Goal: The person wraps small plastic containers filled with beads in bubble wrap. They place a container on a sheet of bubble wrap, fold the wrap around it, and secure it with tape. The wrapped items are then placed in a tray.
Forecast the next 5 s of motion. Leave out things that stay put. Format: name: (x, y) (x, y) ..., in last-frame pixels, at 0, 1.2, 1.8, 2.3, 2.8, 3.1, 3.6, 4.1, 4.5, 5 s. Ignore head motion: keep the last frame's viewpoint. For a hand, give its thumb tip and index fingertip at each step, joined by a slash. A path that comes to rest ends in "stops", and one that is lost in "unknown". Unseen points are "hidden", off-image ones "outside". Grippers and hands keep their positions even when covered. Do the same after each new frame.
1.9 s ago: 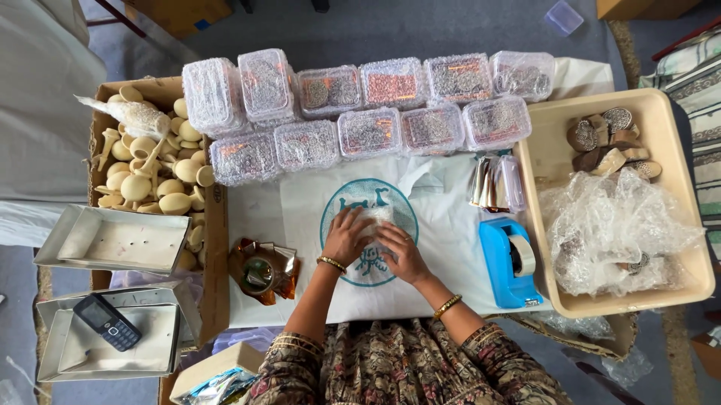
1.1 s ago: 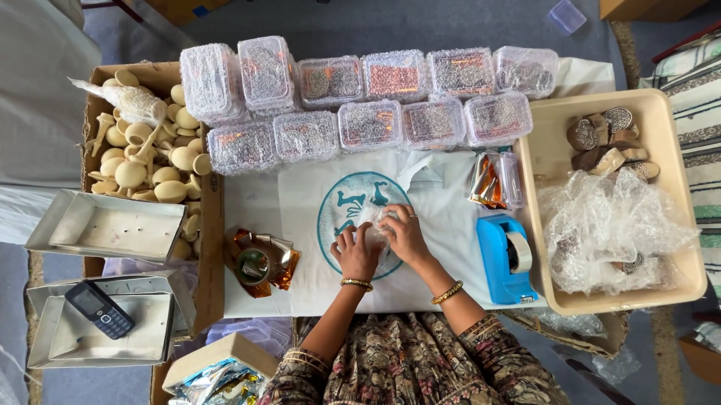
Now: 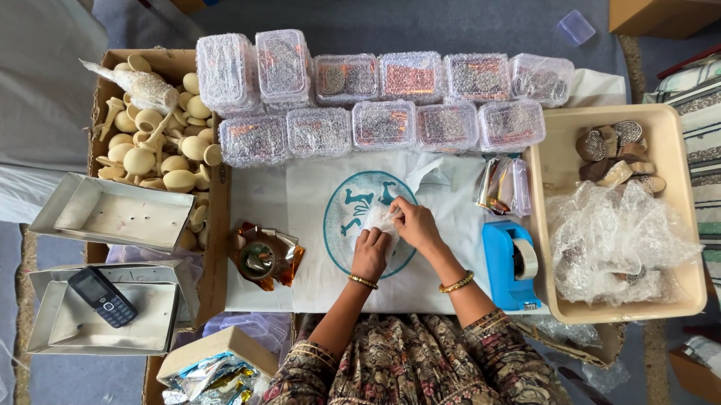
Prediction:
left hand: (388, 243)/(389, 239) (394, 230)/(390, 234) (388, 234)/(388, 229) (390, 228)/(390, 222) (393, 226)/(392, 219) (394, 228)/(394, 220) (393, 227)/(392, 220) (386, 228)/(388, 218) (378, 228)/(383, 214) (368, 232)/(367, 222)
right hand: (395, 218)/(395, 210) (408, 234)/(406, 222) (430, 251)/(430, 246) (511, 322)/(519, 325) (549, 318)/(549, 320) (550, 317)/(551, 316) (572, 322)/(568, 319) (573, 329)/(576, 327) (615, 288)/(621, 286) (390, 251)/(381, 230)

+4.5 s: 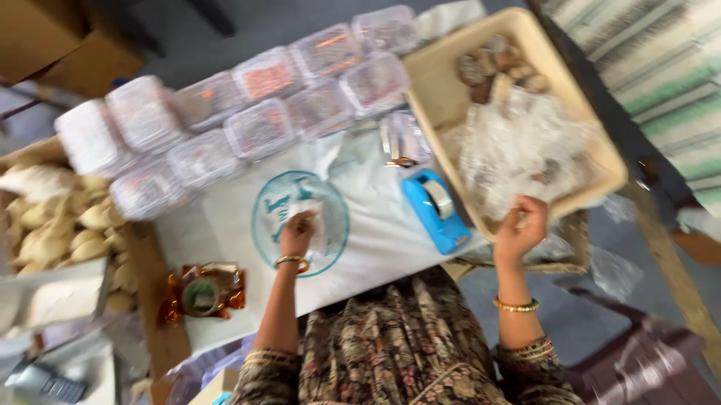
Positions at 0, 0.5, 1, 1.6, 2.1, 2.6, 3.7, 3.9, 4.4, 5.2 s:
left hand: (311, 228)/(311, 215) (300, 235)/(295, 227) (314, 255)/(302, 232) (315, 254)/(305, 237) (315, 254)/(309, 236) (315, 254)/(310, 237) (309, 250)/(301, 235) (308, 250)/(300, 239) (309, 249)/(298, 237) (297, 219)/(296, 211)
right hand: (518, 204)/(520, 200) (318, 245)/(302, 229) (308, 227)/(305, 221) (312, 218)/(301, 216) (304, 222)/(299, 221) (303, 228)/(297, 227) (318, 224)/(311, 215) (317, 225)/(317, 219) (311, 217)/(309, 210) (308, 217)/(305, 215)

